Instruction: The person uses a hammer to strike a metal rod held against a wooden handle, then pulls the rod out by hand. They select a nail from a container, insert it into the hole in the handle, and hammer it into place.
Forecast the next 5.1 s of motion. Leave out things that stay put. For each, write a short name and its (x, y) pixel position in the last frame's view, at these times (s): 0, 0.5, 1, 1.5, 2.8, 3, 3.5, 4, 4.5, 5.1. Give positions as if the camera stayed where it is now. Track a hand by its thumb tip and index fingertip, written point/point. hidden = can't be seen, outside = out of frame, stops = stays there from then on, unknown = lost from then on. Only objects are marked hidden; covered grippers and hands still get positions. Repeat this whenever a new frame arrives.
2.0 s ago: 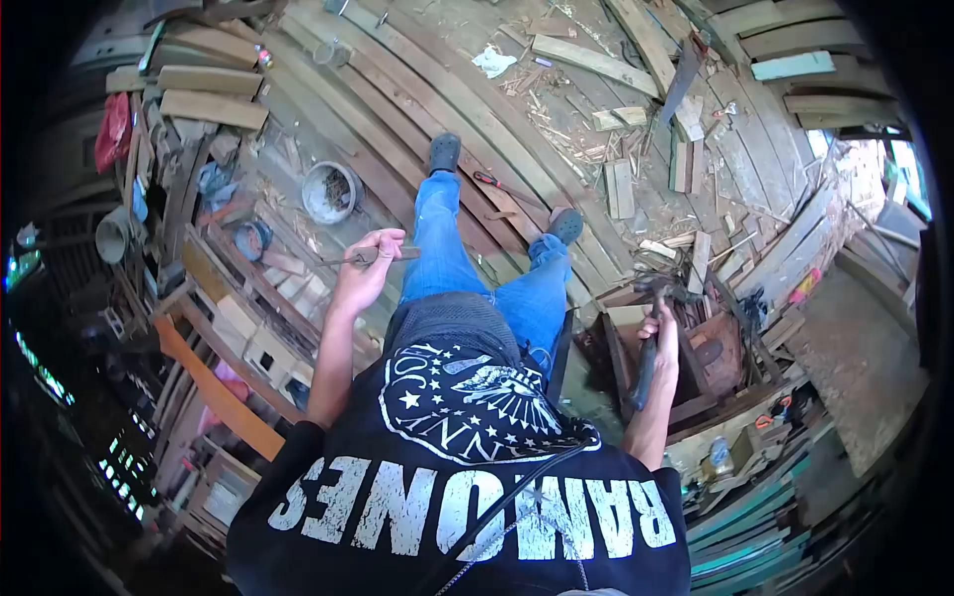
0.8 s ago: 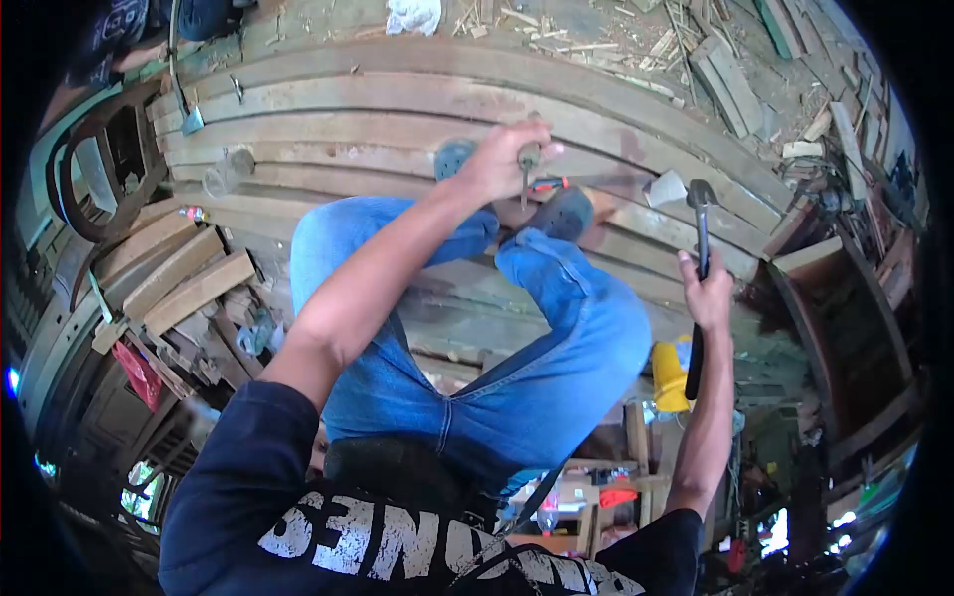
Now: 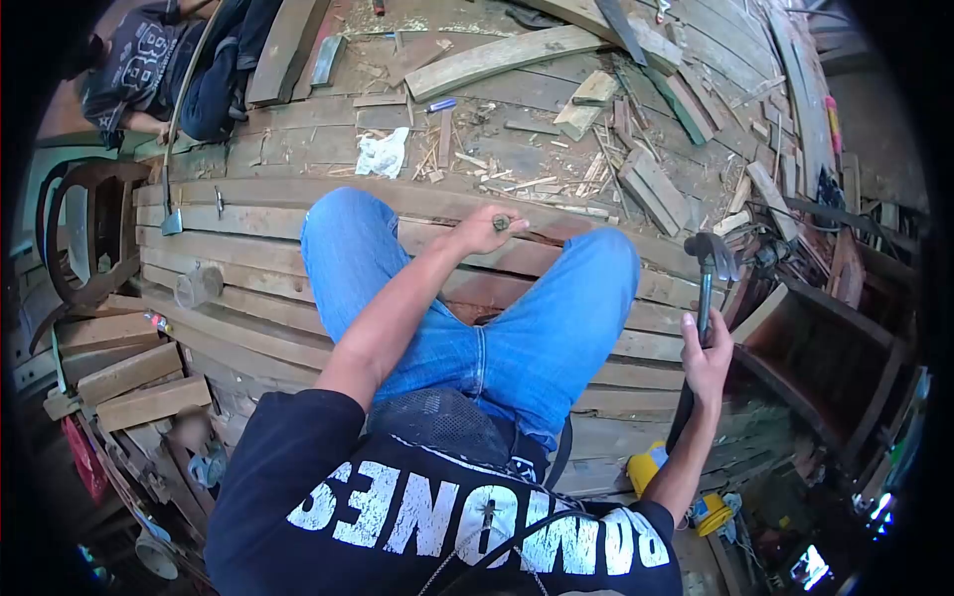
black claw hammer: (705, 310) (671, 319) (693, 305) (735, 366) (666, 339) (665, 323) (612, 295) (598, 268) (574, 244) (569, 242)
metal rod tool with wooden handle: (501, 223) (509, 223) (499, 245) (496, 210) (482, 211) (482, 204) (497, 201) (515, 198) stops
left hand: (528, 224)/(519, 228) (533, 222)/(525, 219) (524, 238)/(513, 239) (520, 211)/(508, 205) (502, 221)/(496, 199) (510, 217)/(504, 182) (541, 221)/(536, 183) (545, 204)/(503, 208) (540, 195)/(536, 195) (528, 202)/(524, 205)
right hand: (687, 317)/(692, 309) (652, 331)/(659, 320) (678, 319)/(680, 309) (711, 385)/(719, 364) (643, 344)/(655, 326) (648, 336)/(654, 321) (603, 298)/(602, 313) (587, 277)/(588, 296) (564, 252)/(574, 277) (565, 250)/(571, 279)

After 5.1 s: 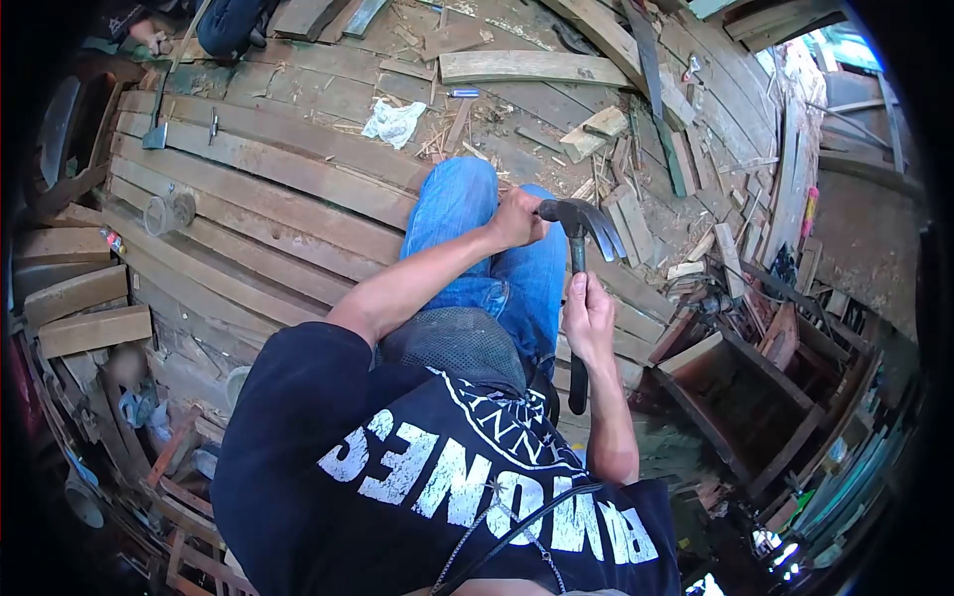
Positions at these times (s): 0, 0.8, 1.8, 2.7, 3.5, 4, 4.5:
black claw hammer: (578, 268) (575, 269) (576, 266) (574, 265) (580, 264) (635, 283) (590, 273)
right hand: (577, 275)/(570, 297) (571, 273)/(568, 298) (574, 277)/(573, 299) (570, 274)/(569, 291) (576, 274)/(574, 289) (612, 287)/(599, 280) (586, 276)/(585, 305)

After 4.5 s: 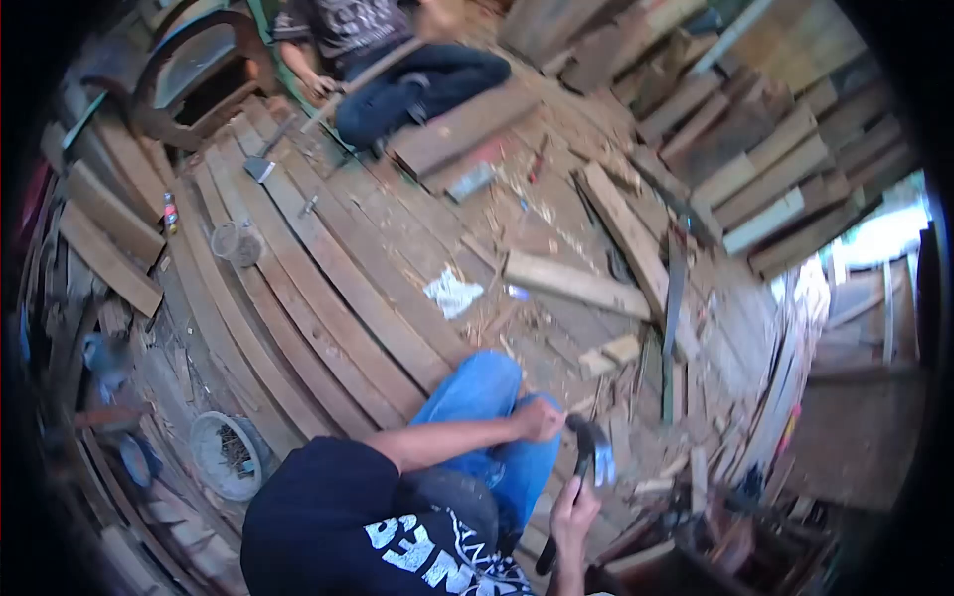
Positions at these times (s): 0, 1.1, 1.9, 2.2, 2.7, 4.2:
black claw hammer: (578, 477) (562, 470) (581, 485) (566, 528) (551, 541) (562, 476)
right hand: (575, 478)/(567, 498) (547, 478)/(547, 478) (567, 488)/(561, 502) (558, 518)/(556, 524) (534, 548)/(534, 553) (533, 518)/(536, 534)

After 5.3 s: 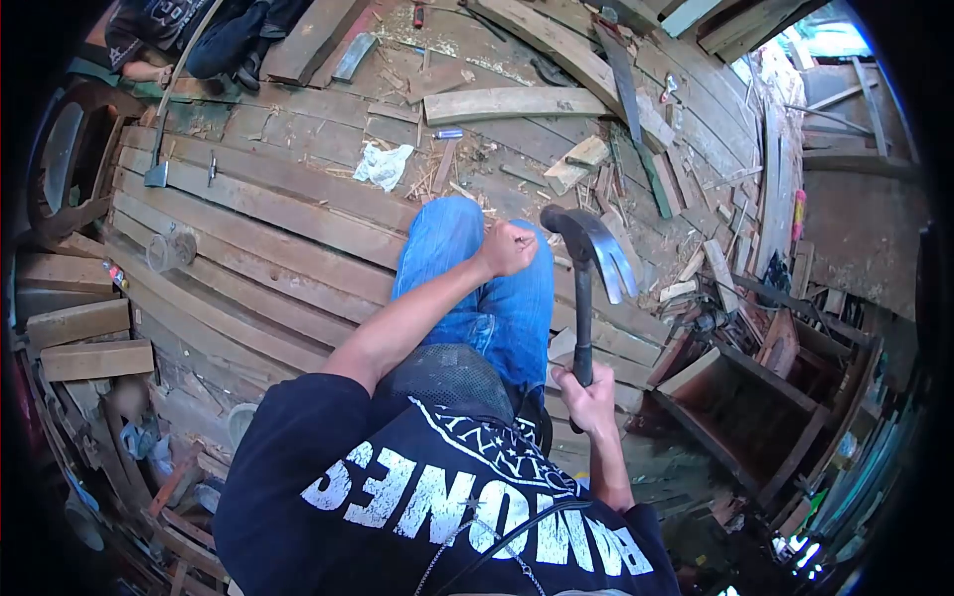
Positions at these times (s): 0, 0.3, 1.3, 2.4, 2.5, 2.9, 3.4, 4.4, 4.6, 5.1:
black claw hammer: (583, 305) (576, 308) (598, 371) (586, 349) (589, 356) (594, 347) (565, 321) (571, 313) (561, 313) (580, 314)
right hand: (556, 373)/(565, 386) (553, 374)/(561, 385) (567, 420)/(566, 425) (562, 406)/(566, 414) (561, 409)/(567, 410) (567, 406)/(570, 416) (546, 388)/(554, 402) stops

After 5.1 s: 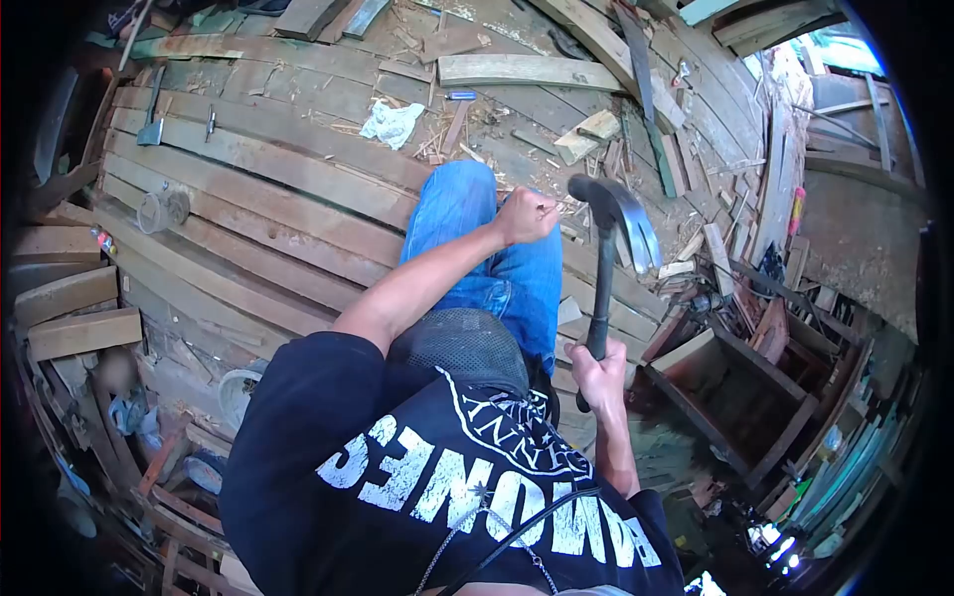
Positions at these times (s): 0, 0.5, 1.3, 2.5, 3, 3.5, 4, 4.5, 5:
black claw hammer: (604, 279) (578, 287) (583, 278) (582, 286) (579, 286) (620, 303) (641, 332) (631, 346) (631, 354)
left hand: (552, 214)/(538, 219) (559, 213)/(544, 217) (557, 215)/(543, 220) (558, 216)/(548, 221) (559, 213)/(549, 215) (560, 229)/(546, 216) (541, 225)/(545, 195) (526, 150)/(559, 196) (576, 212)/(544, 220)
right hand: (570, 348)/(572, 361) (566, 352)/(568, 364) (567, 351)/(570, 362) (563, 353)/(565, 363) (566, 355)/(570, 368) (589, 368)/(588, 377) (602, 383)/(601, 394) (595, 392)/(592, 400) (600, 396)/(599, 406)

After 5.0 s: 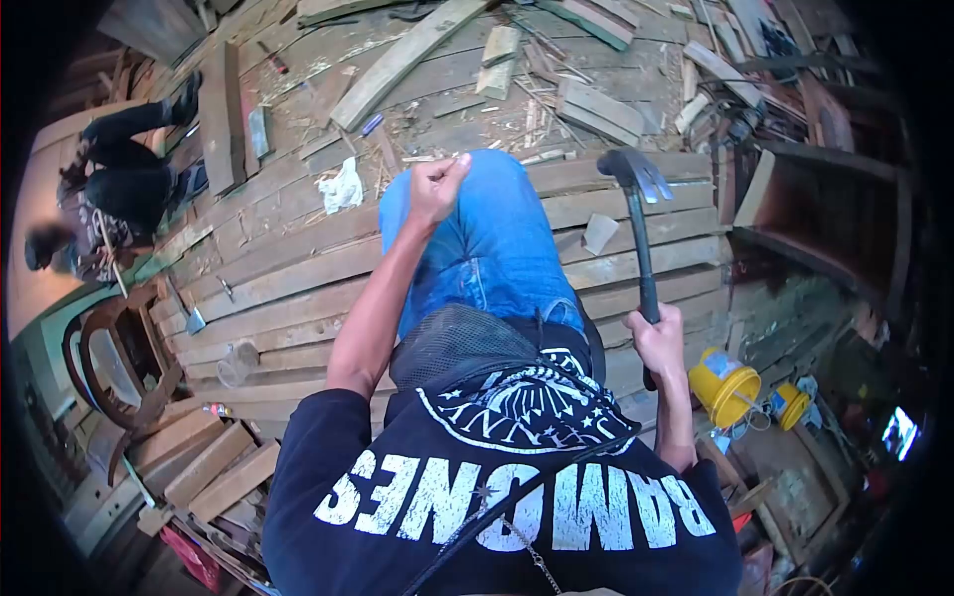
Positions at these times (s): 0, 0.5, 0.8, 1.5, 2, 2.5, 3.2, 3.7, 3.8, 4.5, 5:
black claw hammer: (642, 250) (627, 239) (645, 238) (552, 190) (198, 330) (257, 315) (440, 183) (599, 164) (602, 175) (580, 211) (568, 192)
metal rod tool with wooden handle: (444, 173) (421, 172) (441, 188) (365, 249) (291, 360) (340, 368) (339, 343) (313, 325) (310, 314) (402, 198) (402, 195)
left hand: (466, 159)/(447, 189) (447, 209)/(423, 147) (463, 202)/(446, 178) (380, 249)/(367, 238) (317, 363)/(276, 350) (380, 348)/(343, 331) (348, 340)/(346, 318) (336, 329)/(317, 285) (341, 324)/(303, 267) (440, 220)/(362, 151) (430, 218)/(381, 148)
right hand: (631, 318)/(637, 330) (625, 315)/(632, 327) (638, 312)/(643, 323) (572, 257)/(584, 268) (316, 411)/(284, 355) (306, 396)/(308, 370) (389, 315)/(379, 259) (592, 238)/(600, 239) (597, 230)/(606, 231) (581, 237)/(594, 249) (579, 248)/(590, 248)

